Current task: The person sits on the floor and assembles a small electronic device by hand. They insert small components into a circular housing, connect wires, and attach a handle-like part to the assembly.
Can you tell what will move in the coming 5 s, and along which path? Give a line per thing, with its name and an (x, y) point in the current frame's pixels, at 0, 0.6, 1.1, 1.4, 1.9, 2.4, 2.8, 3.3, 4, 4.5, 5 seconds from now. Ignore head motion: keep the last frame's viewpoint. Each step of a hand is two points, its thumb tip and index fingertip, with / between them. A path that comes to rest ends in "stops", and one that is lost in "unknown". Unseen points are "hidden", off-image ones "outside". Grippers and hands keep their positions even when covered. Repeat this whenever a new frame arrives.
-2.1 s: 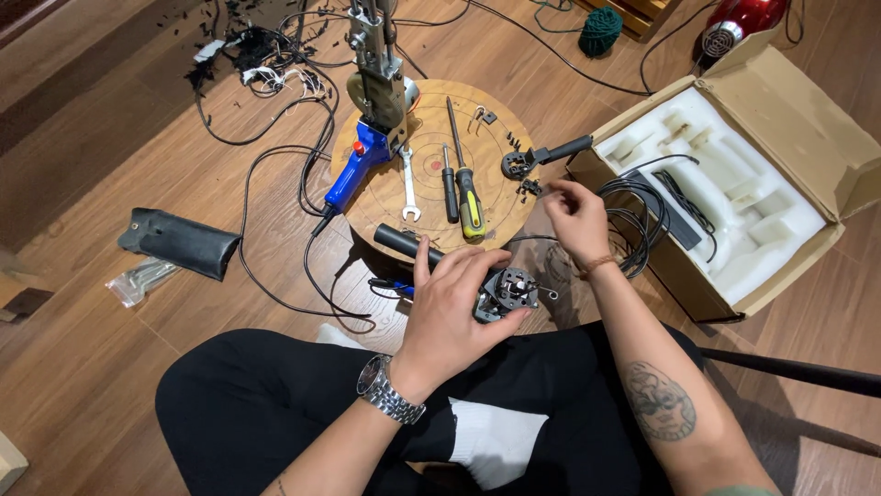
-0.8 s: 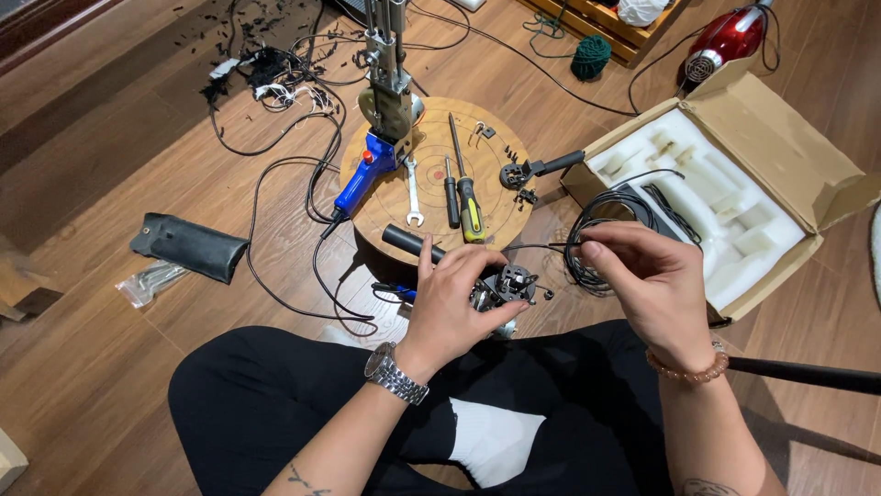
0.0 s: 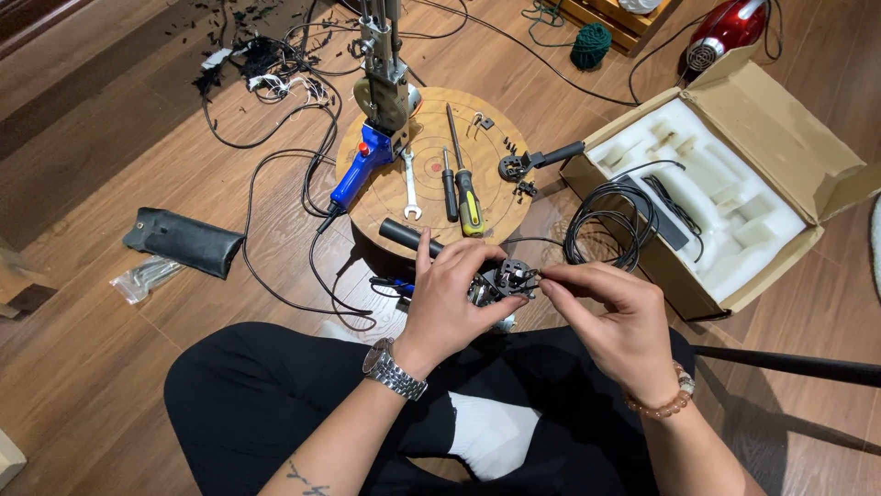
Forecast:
black handle with flat grey ring plate: (439, 251) (437, 250) (437, 249) (436, 250) (436, 250) (434, 248) (431, 248) (432, 249) (430, 248) (408, 239) (406, 237)
left hand: (522, 305)/(504, 260) (523, 304)/(505, 260) (521, 303)/(504, 258) (523, 303)/(505, 258) (520, 303)/(502, 259) (521, 305)/(502, 258) (520, 302)/(502, 258) (519, 303)/(502, 259) (514, 306)/(502, 255) (506, 289)/(510, 274) (510, 280)/(504, 278)
right hand: (545, 285)/(540, 270) (535, 286)/(528, 272) (536, 286)/(530, 267) (533, 288)/(531, 262) (531, 281)/(537, 259) (508, 275)/(511, 252) (508, 274)/(510, 250) (510, 274)/(509, 250) (517, 279)/(491, 279) (529, 287)/(498, 263) (512, 286)/(501, 261)

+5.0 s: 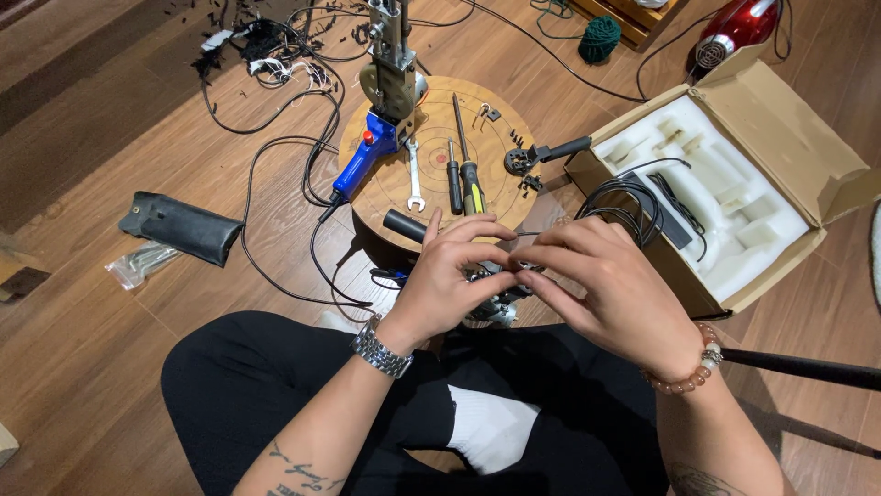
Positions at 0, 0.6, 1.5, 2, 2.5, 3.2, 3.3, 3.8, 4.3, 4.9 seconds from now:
black handle with flat grey ring plate: (413, 230) (411, 229) (412, 229) (478, 257) (481, 257) (495, 257) stops
blue-handled tufting gun: (486, 306) (484, 305) (483, 305) (482, 303) (480, 310) (470, 303) stops
left hand: (518, 277)/(512, 274) (513, 275)/(529, 269) (519, 278)/(521, 273) (517, 275)/(514, 272) (503, 288)/(514, 257) (504, 292)/(511, 268) (504, 291)/(512, 267) (502, 297)/(508, 267) (504, 297)/(504, 270) (499, 292)/(516, 268)
right hand: (522, 283)/(511, 257) (533, 281)/(509, 258) (532, 286)/(510, 262) (532, 287)/(509, 276) (537, 295)/(511, 267) (523, 290)/(518, 266) (525, 287)/(514, 265) (521, 283)/(505, 258) (524, 293)/(512, 267) (527, 287)/(513, 270)

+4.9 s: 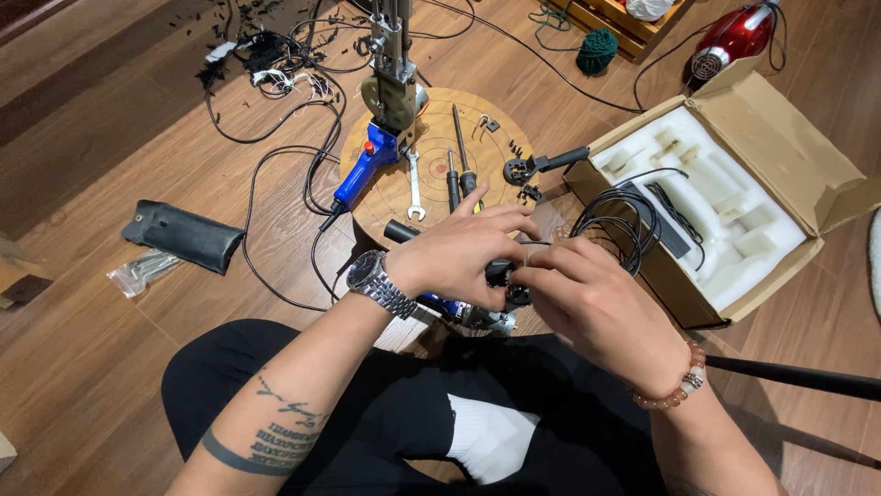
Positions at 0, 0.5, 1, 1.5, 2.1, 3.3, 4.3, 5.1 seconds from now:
black handle with flat grey ring plate: (496, 270) (495, 269) (494, 267) (492, 266) (495, 268) (494, 269) (486, 263) (470, 258)
blue-handled tufting gun: (468, 313) (467, 312) (468, 311) (465, 312) (468, 310) (466, 307) (475, 306) (467, 287)
left hand: (498, 300)/(515, 277) (497, 302)/(520, 277) (497, 300)/(534, 269) (496, 299)/(517, 278) (496, 299)/(510, 278) (501, 299)/(504, 279) (517, 283)/(515, 279) (488, 200)/(489, 199)
right hand: (525, 295)/(512, 278) (528, 290)/(514, 288) (538, 292)/(512, 278) (527, 291)/(512, 271) (532, 298)/(505, 278) (527, 284)/(516, 272) (513, 301)/(521, 288) (532, 203)/(531, 196)

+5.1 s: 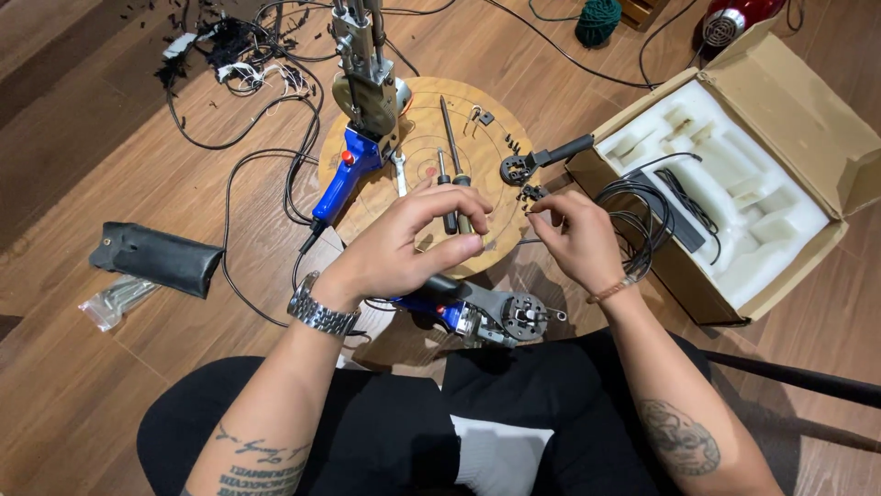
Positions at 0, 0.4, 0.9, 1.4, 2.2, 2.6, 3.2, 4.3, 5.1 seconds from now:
black handle with round housing and bracket: (545, 157) (545, 157) (545, 157) (543, 158) (567, 156) (559, 167) (497, 145) (483, 153) (458, 163)
left hand: (485, 243)/(486, 236) (470, 225)/(475, 219) (469, 221)/(471, 215) (457, 214)/(460, 209) (457, 213)/(455, 206) (471, 207)/(463, 169) (430, 151)/(437, 129) (425, 145)/(438, 126) (384, 121)/(399, 116)
right hand: (534, 216)/(534, 207) (518, 213)/(521, 211) (553, 164)/(548, 157) (548, 171)/(535, 151) (569, 164)/(564, 146) (555, 175)/(547, 154) (584, 84)/(596, 44) (539, 161)/(538, 162) (522, 123)/(513, 112)

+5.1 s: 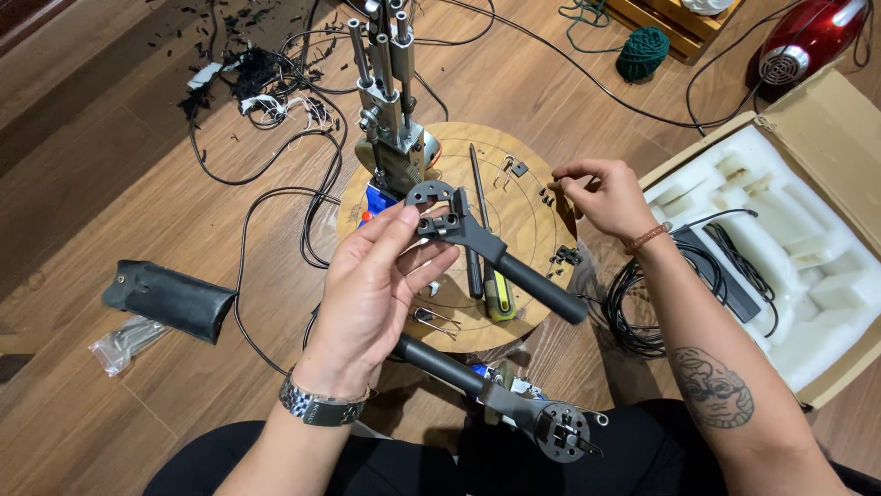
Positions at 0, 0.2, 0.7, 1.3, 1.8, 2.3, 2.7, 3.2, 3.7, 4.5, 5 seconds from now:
black handle with flat grey ring plate: (493, 394) (493, 394) (493, 394) (493, 394) (493, 394) (493, 394) (493, 394) (493, 394) (493, 394) (471, 450) (519, 408)
black handle with round housing and bracket: (493, 249) (490, 260) (495, 268) (491, 332) (466, 318) (430, 359) (431, 352) (429, 341) (402, 315) (483, 351) (493, 380)
blue-handled tufting gun: (504, 380) (504, 380) (504, 380) (504, 380) (504, 380) (504, 380) (504, 380) (504, 380) (504, 380) (500, 419) (499, 415)
left hand: (411, 213)/(429, 200) (411, 210)/(434, 201) (414, 212)/(440, 215) (426, 240)/(445, 249) (476, 375)/(404, 302) (486, 392)/(422, 296) (475, 386)/(429, 298) (469, 368)/(428, 288) (445, 330)/(405, 261) (520, 365)/(494, 315) (527, 406)/(508, 347)
right hand: (562, 184)/(552, 172) (568, 192)/(558, 183) (570, 205)/(557, 179) (487, 281)/(467, 231) (517, 296)/(482, 289) (495, 280)/(489, 319) (494, 281)/(473, 315) (500, 278)/(457, 284) (614, 226)/(596, 230) outside/(527, 472) (552, 470)/(565, 421)

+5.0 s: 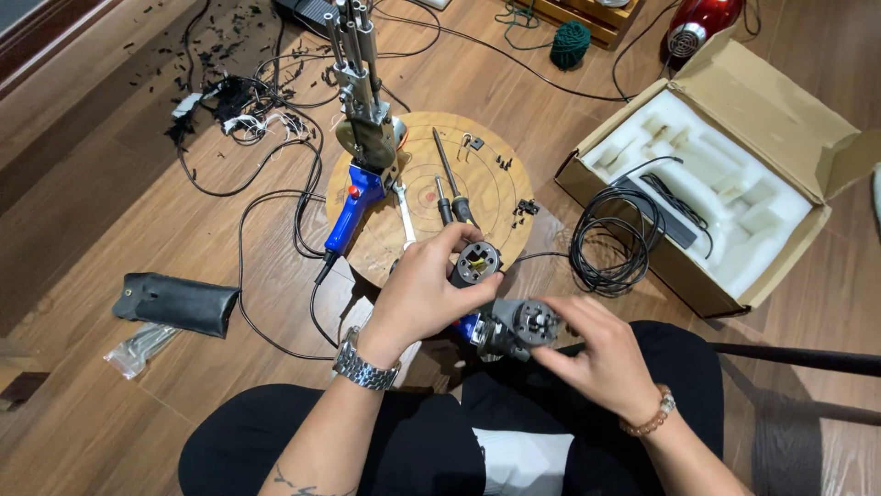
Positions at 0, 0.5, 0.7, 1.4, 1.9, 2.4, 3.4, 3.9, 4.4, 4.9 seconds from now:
black handle with flat grey ring plate: (501, 311) (504, 317) (500, 315) (518, 298) (463, 336) (461, 337) (470, 271) (474, 267) (478, 269) (454, 266)
black handle with round housing and bracket: (472, 267) (465, 291) (466, 304) (465, 301) (405, 347) (402, 347) (430, 294) (438, 292) (440, 292) (427, 280)
left hand: (499, 277)/(480, 244) (487, 300)/(470, 266) (487, 345)/(479, 282) (463, 316)/(476, 285) (467, 301)/(463, 324) (471, 299)/(470, 325) (465, 295)/(450, 265) (461, 294)/(451, 262) (465, 293)/(455, 262) (433, 292)/(440, 257)
right hand: (532, 345)/(536, 306) (525, 342)/(532, 299) (523, 357)/(532, 295) (536, 297)/(534, 277) (516, 220)/(521, 281) (522, 225)/(518, 279) (560, 236)/(521, 216) (537, 226)/(513, 247) (547, 225)/(543, 268) (558, 200)/(558, 188)

